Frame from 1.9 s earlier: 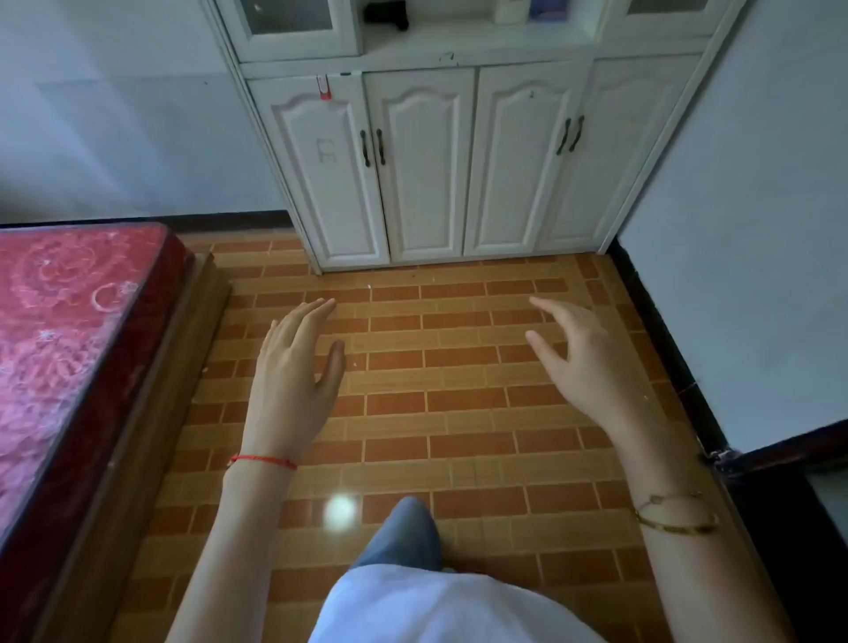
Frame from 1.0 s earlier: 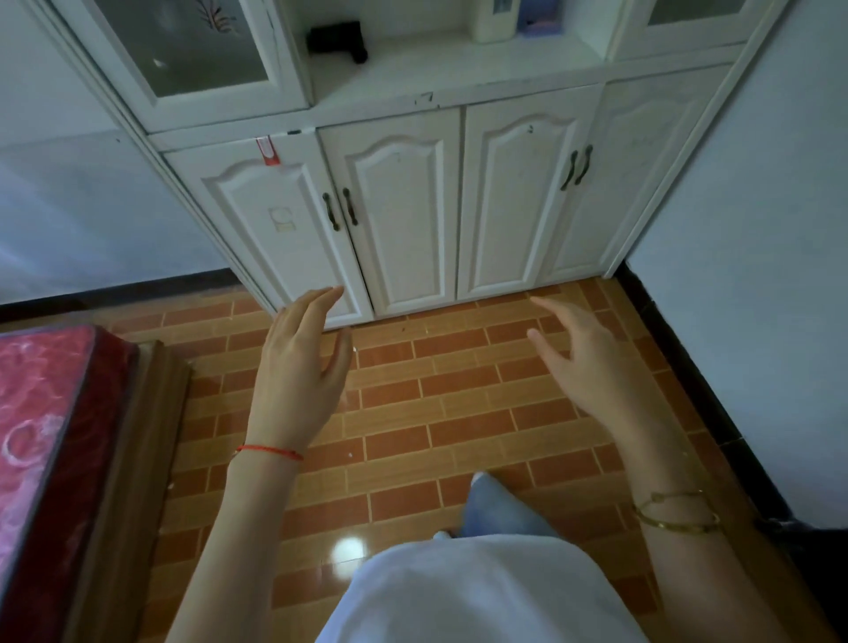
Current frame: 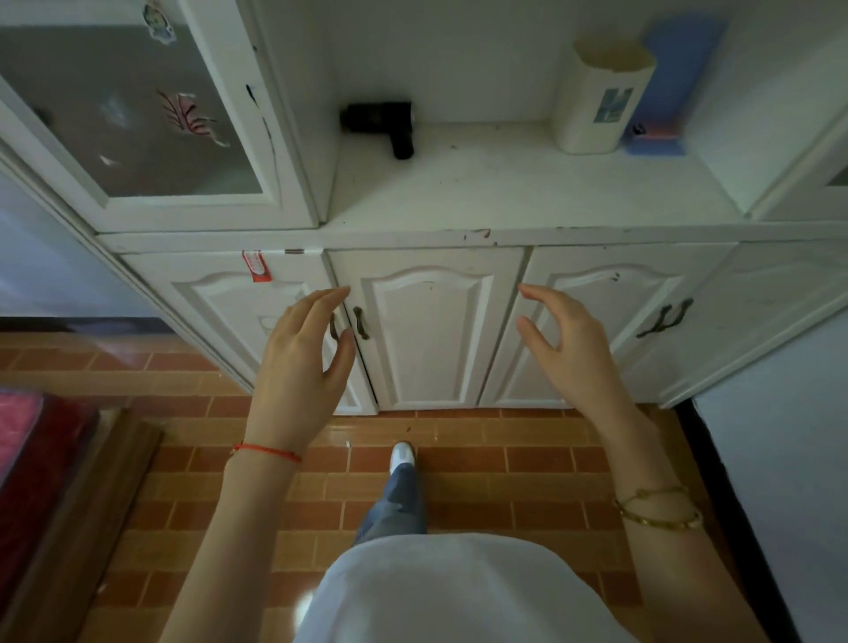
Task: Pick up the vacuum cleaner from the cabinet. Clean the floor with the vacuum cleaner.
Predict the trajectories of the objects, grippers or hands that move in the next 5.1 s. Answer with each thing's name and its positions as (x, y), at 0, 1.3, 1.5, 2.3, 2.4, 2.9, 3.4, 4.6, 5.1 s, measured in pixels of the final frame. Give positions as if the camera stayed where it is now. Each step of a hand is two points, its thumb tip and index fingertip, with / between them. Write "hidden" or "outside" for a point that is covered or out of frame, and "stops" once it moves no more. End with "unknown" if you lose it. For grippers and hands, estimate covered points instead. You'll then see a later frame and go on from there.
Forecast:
black handheld vacuum cleaner: (387, 121) (387, 121) (389, 119) (407, 110) (420, 103) (466, 125) (501, 157) outside outside
left hand: (347, 332)/(345, 290) (362, 153)/(358, 141) (363, 159)/(360, 143) (367, 156)/(365, 140) (370, 155)/(369, 143) (391, 162)/(394, 149) (413, 179)/(420, 166) (794, 410)/(798, 409) outside
right hand: (518, 318)/(521, 286) (406, 121)/(420, 119) (391, 125)/(410, 133) (405, 127)/(408, 129) (414, 120)/(416, 126) (462, 132)/(451, 138) (494, 163)/(483, 173) outside outside

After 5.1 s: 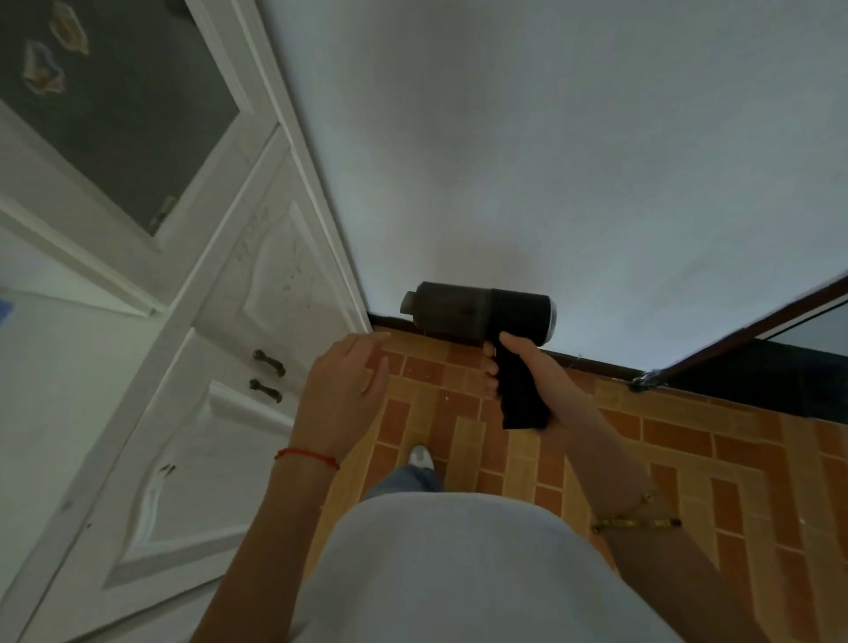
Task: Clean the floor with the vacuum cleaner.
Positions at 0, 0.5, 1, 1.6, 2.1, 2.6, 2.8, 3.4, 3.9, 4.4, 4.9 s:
black handheld vacuum cleaner: (498, 317) (461, 231) (473, 218) (463, 243) (437, 318) (421, 353) (418, 356) (409, 363) (398, 352) (377, 345) (367, 367)
left hand: (385, 356)/(386, 346) (369, 284)/(372, 266) (380, 270)/(384, 253) (388, 291)/(386, 293) (391, 348)/(390, 344) (391, 384)/(390, 377) (393, 390)/(390, 380) stops
right hand: (492, 340)/(484, 354) (460, 262)/(452, 279) (473, 248)/(460, 266) (459, 268)/(462, 271) (433, 329)/(439, 336) (418, 359)/(423, 363) (414, 361)/(421, 365) (407, 371)/(413, 368) (394, 359)/(399, 352) (372, 351)/(377, 344) (367, 375)/(368, 368)

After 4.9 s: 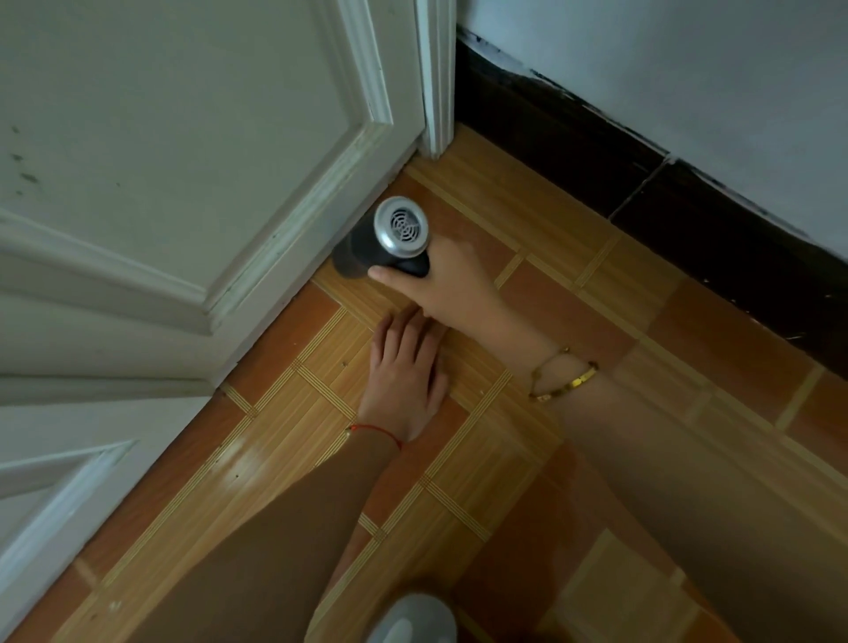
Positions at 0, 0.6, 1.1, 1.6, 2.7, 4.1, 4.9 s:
black handheld vacuum cleaner: (382, 240) (449, 188) (542, 157) (598, 196) (645, 362) (572, 346) (558, 264)
right hand: (373, 273)/(390, 250) (427, 216)/(451, 207) (510, 176)/(557, 154) (563, 216)/(606, 193) (621, 391)/(644, 362) (551, 375)/(578, 334) (531, 286)/(567, 256)

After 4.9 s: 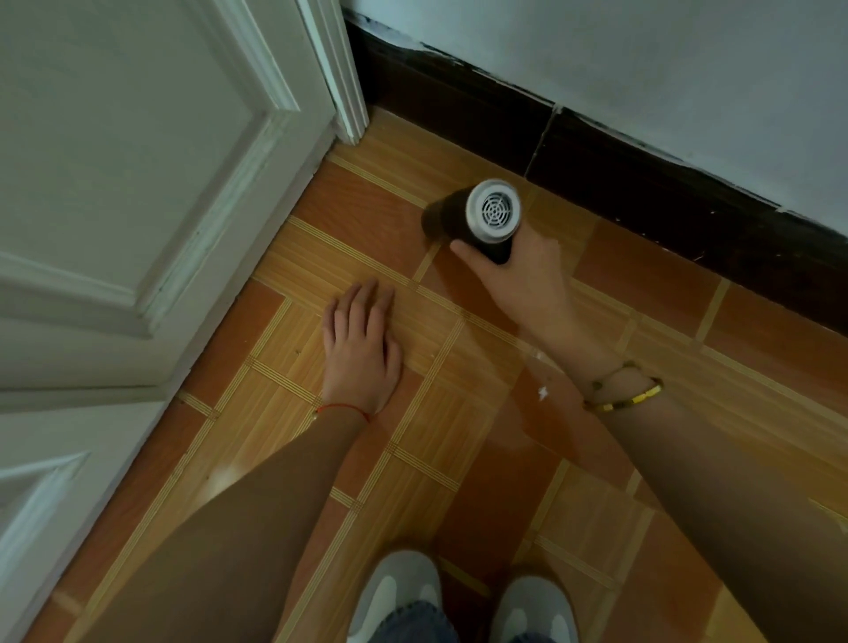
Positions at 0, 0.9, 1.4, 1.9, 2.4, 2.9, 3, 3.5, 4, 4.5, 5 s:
black handheld vacuum cleaner: (476, 219) (370, 152) (308, 215) (353, 181) (408, 146) (533, 176) (565, 189) (578, 276) (613, 332) (606, 362) (626, 392)
left hand: (390, 330)/(385, 290) (392, 330)/(385, 291) (392, 331)/(381, 297) (393, 332)/(385, 290) (390, 329)/(384, 290) (391, 330)/(387, 292) (391, 330)/(387, 292) (434, 340)/(438, 298) (473, 343)/(480, 304) stops
right hand: (452, 242)/(484, 211) (354, 183)/(373, 166) (305, 252)/(316, 221) (344, 214)/(360, 188) (392, 176)/(420, 140) (510, 199)/(549, 166) (540, 212)/(582, 180) (559, 304)/(584, 269) (591, 357)/(616, 326) (588, 391)/(609, 365) (608, 419)/(630, 388)

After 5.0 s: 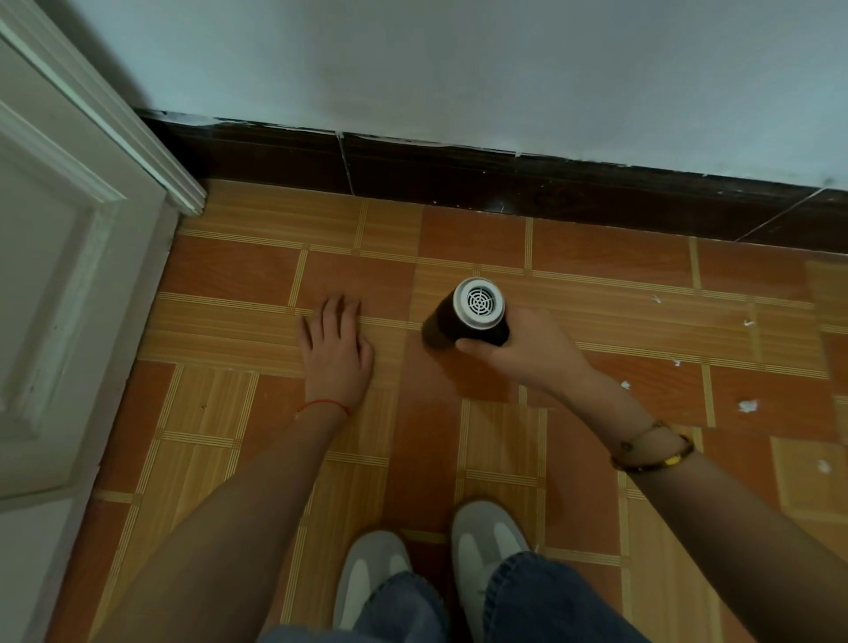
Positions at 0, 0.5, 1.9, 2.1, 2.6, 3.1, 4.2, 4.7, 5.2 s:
black handheld vacuum cleaner: (466, 316) (486, 281) (492, 209) (466, 207) (427, 203) (428, 203) (257, 208) (193, 268) (182, 259)
left hand: (359, 336)/(351, 304) (370, 333)/(366, 298) (375, 320)/(373, 287) (375, 319)/(371, 285) (375, 320)/(372, 285) (375, 320)/(372, 285) (375, 318)/(372, 289) (247, 395)/(236, 364) (252, 402)/(236, 365)
right hand: (458, 340)/(473, 313) (470, 303)/(491, 282) (471, 224)/(504, 204) (447, 220)/(480, 197) (408, 218)/(439, 191) (410, 218)/(439, 191) (257, 237)/(266, 221) (187, 299)/(201, 262) (175, 290)/(195, 259)

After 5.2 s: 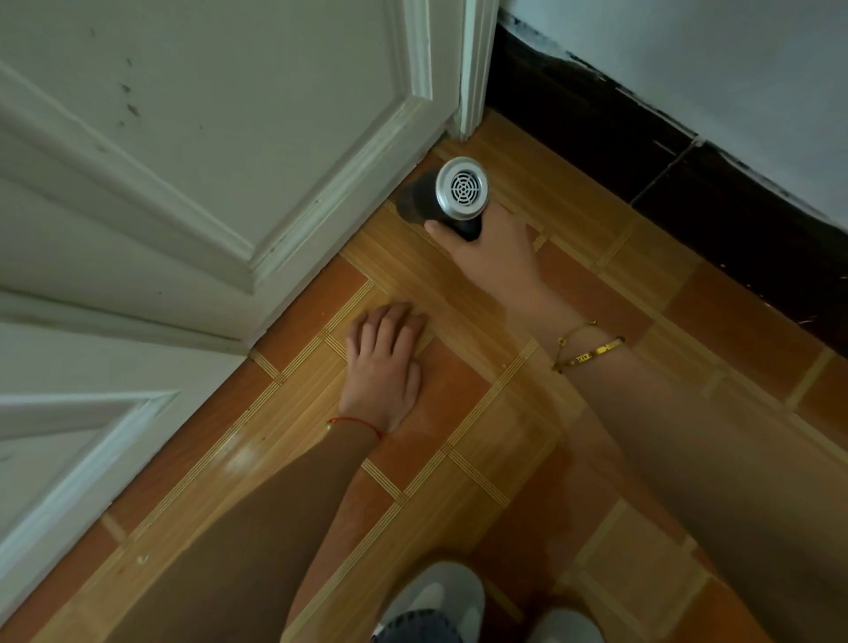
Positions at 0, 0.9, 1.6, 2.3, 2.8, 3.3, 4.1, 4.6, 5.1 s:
black handheld vacuum cleaner: (445, 198) (448, 182) (513, 156) (556, 170) (555, 148) (684, 244) (818, 343) outside outside
left hand: (413, 363)/(417, 318) (414, 362)/(418, 317) (414, 358)/(418, 319) (492, 325)/(493, 288) (509, 324)/(514, 286) (512, 322)/(517, 285) (512, 328)/(512, 286) (616, 394)/(628, 363) (657, 437)/(679, 408)
right hand: (425, 227)/(451, 200) (428, 215)/(452, 188) (487, 183)/(524, 149) (533, 194)/(572, 155) (535, 171)/(569, 133) (656, 257)/(706, 229) (780, 354)/(843, 340) (835, 430)/outside outside

